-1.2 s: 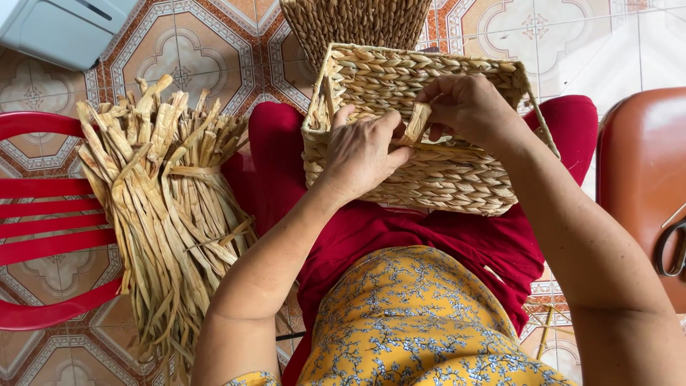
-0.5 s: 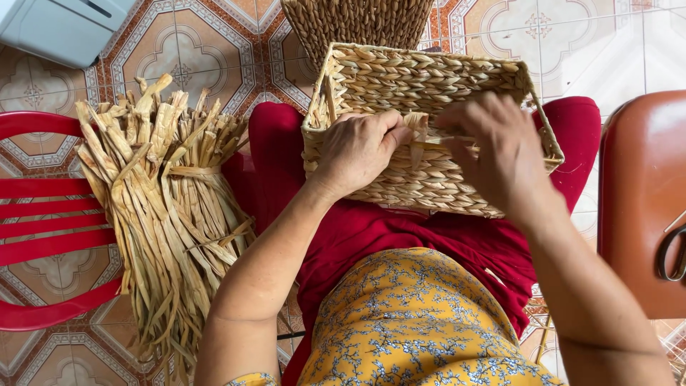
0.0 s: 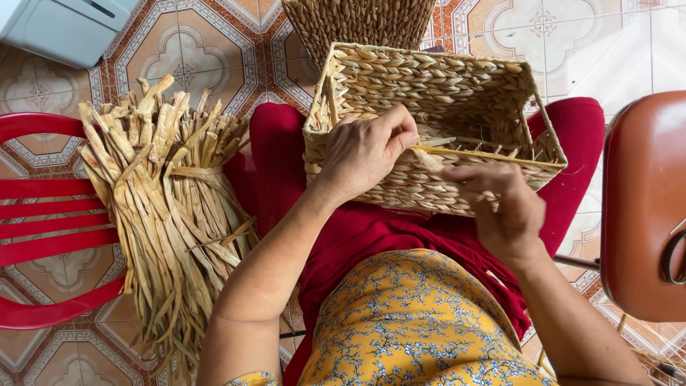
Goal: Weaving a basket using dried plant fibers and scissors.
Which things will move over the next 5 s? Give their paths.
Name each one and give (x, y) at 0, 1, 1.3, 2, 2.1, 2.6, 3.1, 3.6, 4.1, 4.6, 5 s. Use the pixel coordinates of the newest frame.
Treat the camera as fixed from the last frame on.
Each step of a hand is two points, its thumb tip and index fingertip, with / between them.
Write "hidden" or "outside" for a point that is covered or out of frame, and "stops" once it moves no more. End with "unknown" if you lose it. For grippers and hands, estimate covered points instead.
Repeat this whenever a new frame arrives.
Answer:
dried fiber strand: (431, 162) (427, 120) (425, 130) (419, 143) (419, 142) (428, 159) (453, 151) (448, 130) (439, 140) (432, 149) (440, 149)
left hand: (415, 135)/(405, 129) (417, 153)/(407, 137) (408, 157)/(402, 131) (420, 140)/(404, 139) (421, 137)/(406, 137) (427, 138)/(416, 129) (423, 161)/(422, 152) (438, 138)/(428, 141) (427, 166)/(422, 140) (434, 145)/(429, 132) (438, 141)/(434, 128)
right hand: (459, 188)/(463, 190) (439, 107)/(430, 93) (433, 118)/(424, 109) (429, 140)/(433, 138) (440, 135)/(439, 128) (438, 169)/(448, 166) (480, 141)/(502, 135) (459, 136)/(442, 115) (449, 137)/(446, 122) (445, 146)/(441, 139) (446, 171)/(448, 158)

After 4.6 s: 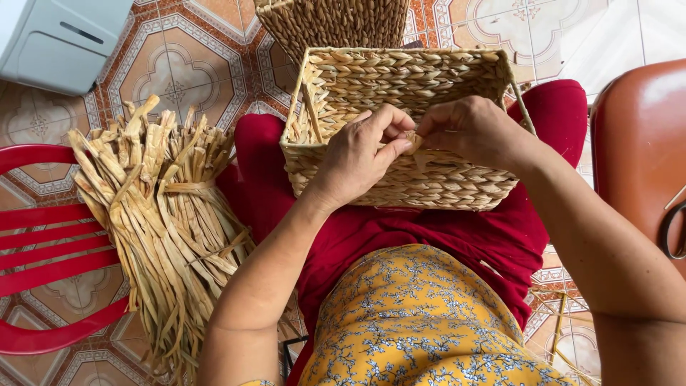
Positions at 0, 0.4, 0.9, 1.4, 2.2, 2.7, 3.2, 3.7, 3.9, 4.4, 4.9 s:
dried fiber strand: (413, 145) (419, 145) (427, 145) (427, 132) (430, 133) (431, 129) (426, 127) (425, 132) (426, 136) (426, 143) (437, 141)
left hand: (412, 141)/(406, 128) (417, 137)/(412, 124) (404, 154)/(405, 146) (348, 165)/(338, 146) (335, 177)/(337, 131) (400, 145)/(397, 128) (426, 133)/(415, 132) (422, 134)/(419, 131) (424, 156)/(419, 137) (426, 161)/(418, 132) (433, 140)/(430, 132)
right hand: (427, 141)/(422, 135) (427, 166)/(427, 153) (440, 129)/(446, 127) (435, 116)/(445, 111) (439, 117)/(446, 115) (442, 115)/(447, 116) (433, 134)/(422, 115) (436, 136)/(435, 117) (436, 137)/(436, 125) (440, 140)/(443, 132) (449, 164)/(451, 141)

